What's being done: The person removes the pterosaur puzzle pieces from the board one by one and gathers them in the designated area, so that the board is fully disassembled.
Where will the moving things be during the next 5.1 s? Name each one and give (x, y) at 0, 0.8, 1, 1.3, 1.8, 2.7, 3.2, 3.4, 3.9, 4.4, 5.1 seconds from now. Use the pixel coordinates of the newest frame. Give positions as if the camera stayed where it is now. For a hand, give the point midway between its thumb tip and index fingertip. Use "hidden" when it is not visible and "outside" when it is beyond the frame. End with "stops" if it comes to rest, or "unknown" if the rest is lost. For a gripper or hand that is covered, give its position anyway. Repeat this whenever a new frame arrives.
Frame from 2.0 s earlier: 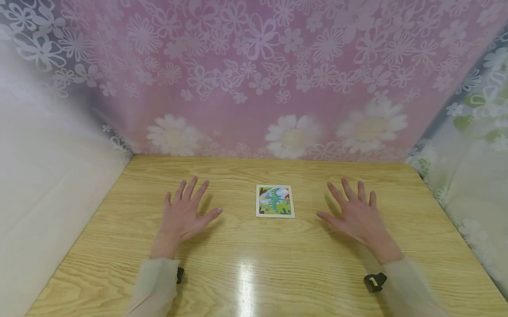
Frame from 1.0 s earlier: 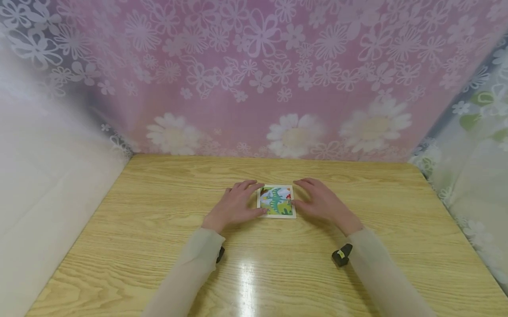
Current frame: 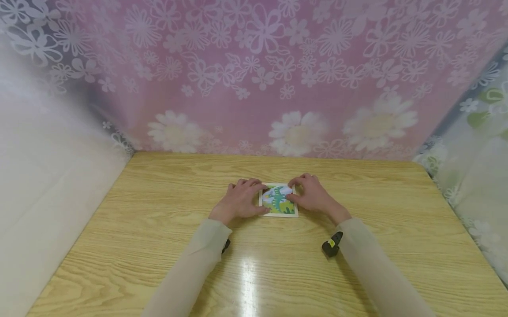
white and pale blue puzzle piece with red spot: (286, 190) (286, 190) (285, 190) (285, 190) (285, 189) (286, 190) (286, 190) (287, 189) (308, 187) (313, 188) (313, 189)
left hand: (275, 197) (284, 194) (287, 194) (287, 193) (287, 194) (287, 195) (287, 195) (287, 195) (289, 197) (288, 203) (287, 203)
right hand: (293, 192) (292, 191) (292, 190) (293, 190) (292, 190) (294, 186) (292, 185) (295, 183) (313, 182) (320, 184) (318, 185)

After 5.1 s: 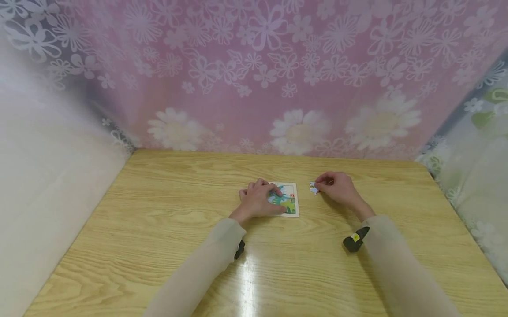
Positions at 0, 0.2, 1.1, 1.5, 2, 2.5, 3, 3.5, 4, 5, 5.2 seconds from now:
teal and red pterosaur head puzzle piece: (290, 199) (290, 199) (290, 199) (289, 198) (288, 197) (288, 197) (296, 194) (315, 190) (328, 189) stops
right hand: (320, 184) (320, 184) (301, 195) (297, 198) (296, 197) (295, 195) (304, 191) (323, 188) (337, 185) stops

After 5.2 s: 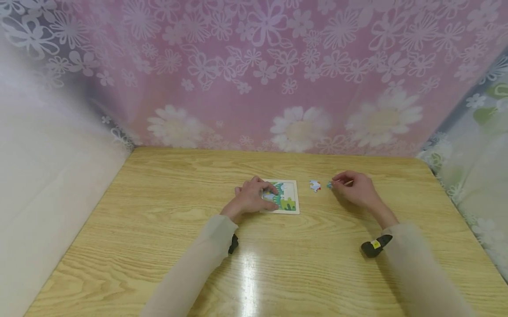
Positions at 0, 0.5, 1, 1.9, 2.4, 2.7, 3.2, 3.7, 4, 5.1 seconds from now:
green leafy corner puzzle piece: (290, 205) (290, 205) (290, 205) (288, 205) (289, 204) (295, 203) (314, 199) (331, 192) (339, 189) (348, 185)
right hand: (337, 182) (314, 193) (299, 200) (295, 202) (296, 199) (300, 195) (319, 191) (337, 184) (345, 182) (354, 178)

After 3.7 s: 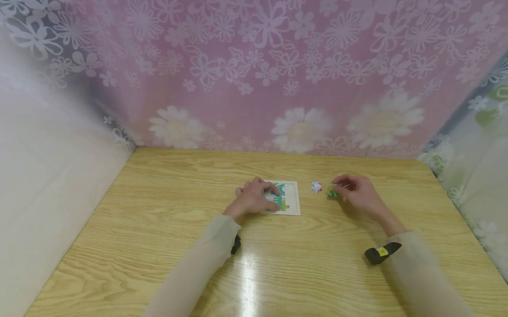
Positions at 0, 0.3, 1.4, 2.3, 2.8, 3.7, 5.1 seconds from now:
green leafy corner puzzle piece: (333, 193) (340, 190) (350, 187) stops
pale blue puzzle piece with teal wing tip: (281, 188) (281, 188) (281, 188) (281, 188) (281, 188) (280, 187) (298, 185)
left hand: (285, 202) (285, 202) (285, 202) (279, 190) stops
right hand: (338, 186) (346, 183) (355, 180) (312, 184) (294, 186) (290, 189) (307, 183)

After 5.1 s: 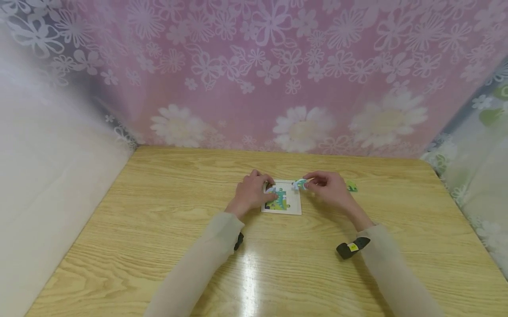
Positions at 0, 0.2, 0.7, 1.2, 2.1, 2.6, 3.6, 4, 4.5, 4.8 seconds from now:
pale blue puzzle piece with teal wing tip: (299, 184) (311, 186) (317, 199) (318, 199) hidden hidden (321, 200) stops
teal pterosaur body puzzle piece: (281, 195) (281, 195) (281, 195) (281, 195) (281, 195) (281, 195) (280, 194) (281, 193) (298, 189) (315, 190)
right hand: (308, 182) (319, 184) (326, 196) (327, 197) (297, 192) (289, 195) (288, 194) (289, 192) (306, 187) (322, 187)

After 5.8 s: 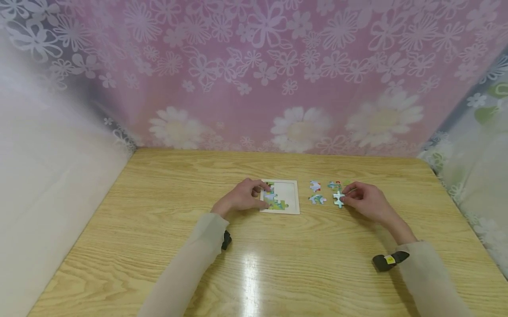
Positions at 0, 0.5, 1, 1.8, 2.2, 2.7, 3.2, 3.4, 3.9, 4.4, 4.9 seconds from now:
yellow-green puzzle piece with teal patch: (279, 205) (279, 205) (279, 205) (279, 205) (278, 205) (279, 204) (279, 205) (279, 204) (286, 202) (313, 197) (335, 198)
right hand: (346, 197) (344, 195) (324, 198) (291, 200) (287, 204) (287, 204) (287, 204) (287, 204) (295, 198) (322, 193) (343, 193)

